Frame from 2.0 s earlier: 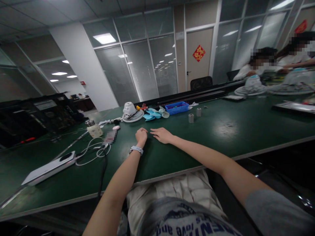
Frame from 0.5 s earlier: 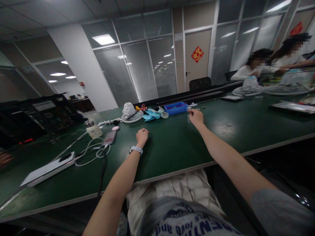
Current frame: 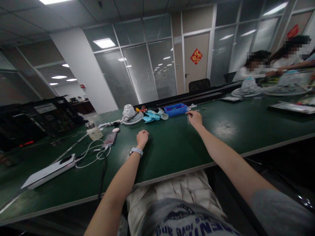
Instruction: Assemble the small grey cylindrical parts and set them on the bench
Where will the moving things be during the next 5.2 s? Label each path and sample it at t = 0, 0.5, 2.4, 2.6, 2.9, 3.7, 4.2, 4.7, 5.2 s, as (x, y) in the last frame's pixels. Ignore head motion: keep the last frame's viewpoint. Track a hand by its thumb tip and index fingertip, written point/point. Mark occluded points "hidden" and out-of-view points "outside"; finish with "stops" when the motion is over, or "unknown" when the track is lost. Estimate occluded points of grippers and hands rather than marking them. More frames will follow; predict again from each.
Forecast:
small grey metal cylinder: (189, 119) (189, 118) (159, 131) (158, 131) (165, 125) (181, 121) (190, 119) stops
right hand: (190, 115)/(186, 113) (187, 116)/(186, 113) (157, 135)/(156, 126) (157, 135)/(156, 126) (164, 128)/(165, 119) (180, 119)/(182, 111) (155, 137)/(150, 136) (164, 126)/(161, 126) (194, 114)/(190, 115)

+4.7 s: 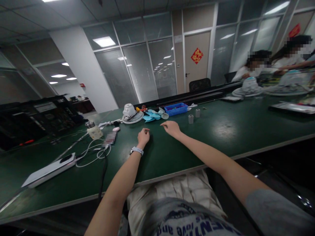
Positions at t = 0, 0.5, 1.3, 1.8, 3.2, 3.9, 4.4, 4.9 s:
small grey metal cylinder: (190, 119) (190, 119) (190, 119) (190, 119) (162, 130) (161, 131) (161, 131) (184, 119)
left hand: (147, 132)/(149, 130) (148, 133)/(149, 130) (148, 133)/(149, 131) (148, 133)/(149, 131) (159, 128)/(159, 127) (158, 127)/(158, 128) (155, 131)/(154, 132) (155, 131)/(154, 132)
right hand: (165, 126)/(161, 125) (194, 114)/(190, 114) (193, 113)/(189, 113) (192, 114)/(189, 113) (159, 134)/(159, 128) (158, 135)/(157, 129) (158, 135)/(159, 129) (181, 120)/(184, 118)

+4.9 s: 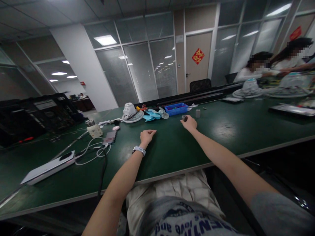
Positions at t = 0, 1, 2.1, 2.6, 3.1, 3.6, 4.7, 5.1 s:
small grey metal cylinder: (185, 119) (188, 120) (188, 120) (188, 120) (188, 120) (188, 119) (160, 131) (160, 131)
left hand: (155, 131)/(154, 131) (146, 130)/(150, 130) (147, 130)/(151, 130) (147, 130)/(152, 130) (148, 130)/(152, 130) (148, 131)/(152, 130) (158, 127)/(158, 127) (158, 127)/(157, 127)
right hand: (181, 120)/(184, 118) (158, 135)/(153, 135) (183, 114)/(182, 113) (188, 114)/(187, 113) (188, 114)/(186, 113) (185, 122)/(189, 117) (156, 134)/(158, 130) (156, 134)/(158, 129)

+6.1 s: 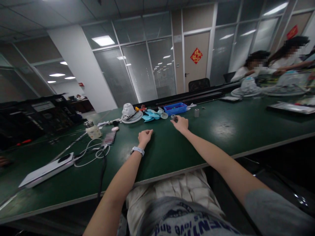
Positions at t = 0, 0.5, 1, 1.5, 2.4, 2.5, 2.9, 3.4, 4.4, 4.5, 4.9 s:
small grey metal cylinder: (174, 119) (190, 118) (190, 118) (190, 118) (190, 118) (190, 118) (190, 116) (189, 117) (157, 131) (156, 131) (162, 124)
right hand: (172, 121)/(175, 118) (186, 119)/(193, 112) (151, 140)/(149, 136) (168, 124)/(166, 123) (191, 114)/(189, 112) (191, 114)/(190, 112) (189, 115)/(191, 112) (186, 119)/(188, 116) (153, 135)/(154, 131) (153, 135)/(154, 131) (160, 127)/(161, 123)

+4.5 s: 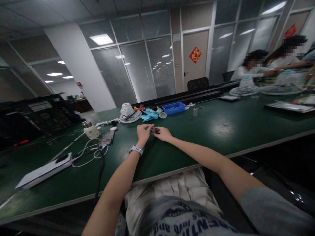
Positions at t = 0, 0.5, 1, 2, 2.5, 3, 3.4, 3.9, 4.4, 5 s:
small grey metal cylinder: (155, 130) (160, 123) (184, 118) (184, 119) hidden hidden hidden hidden (182, 118) (183, 117)
left hand: (151, 125)/(152, 126) (151, 132)/(148, 133) (145, 127)/(146, 129) stops
right hand: (152, 135)/(152, 130) (158, 126)/(160, 122) (181, 119)/(187, 115) (156, 128)/(157, 124) (177, 117)/(181, 112) (178, 119)/(182, 114) (179, 120)/(182, 115) (179, 120)/(182, 115) (181, 119)/(183, 113) (181, 119)/(183, 113)

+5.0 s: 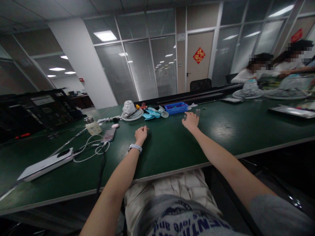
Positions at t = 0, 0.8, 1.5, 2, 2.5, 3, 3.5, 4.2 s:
small grey metal cylinder: (186, 117) (197, 116) (173, 117) (156, 128) (156, 129) (197, 114) (199, 115) (203, 118)
left hand: (146, 126)/(148, 130) (146, 126)/(148, 130) (149, 123)/(149, 127) (155, 125)/(154, 126) (151, 130)/(149, 130) (154, 132)/(152, 132) (147, 124)/(146, 125) (143, 126)/(143, 127)
right hand: (184, 119)/(186, 113) (196, 118)/(200, 114) (171, 119)/(173, 110) (154, 133)/(153, 121) (153, 133)/(153, 121) (195, 115)/(199, 108) (192, 113)/(200, 104) (158, 126)/(153, 126)

